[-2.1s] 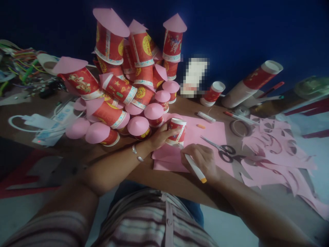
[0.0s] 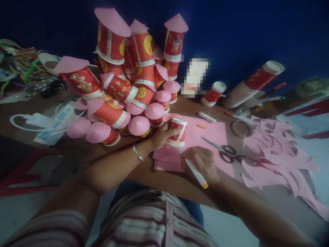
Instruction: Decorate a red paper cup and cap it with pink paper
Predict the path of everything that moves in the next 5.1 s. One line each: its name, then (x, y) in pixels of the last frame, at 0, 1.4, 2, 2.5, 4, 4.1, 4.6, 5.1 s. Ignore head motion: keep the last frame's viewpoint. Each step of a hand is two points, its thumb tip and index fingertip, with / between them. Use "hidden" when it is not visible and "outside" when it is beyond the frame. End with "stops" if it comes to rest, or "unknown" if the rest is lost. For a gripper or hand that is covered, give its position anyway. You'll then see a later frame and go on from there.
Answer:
left hand: (182, 129)/(183, 126) (183, 130)/(183, 125) (178, 126)/(180, 118) (183, 129)/(182, 122) stops

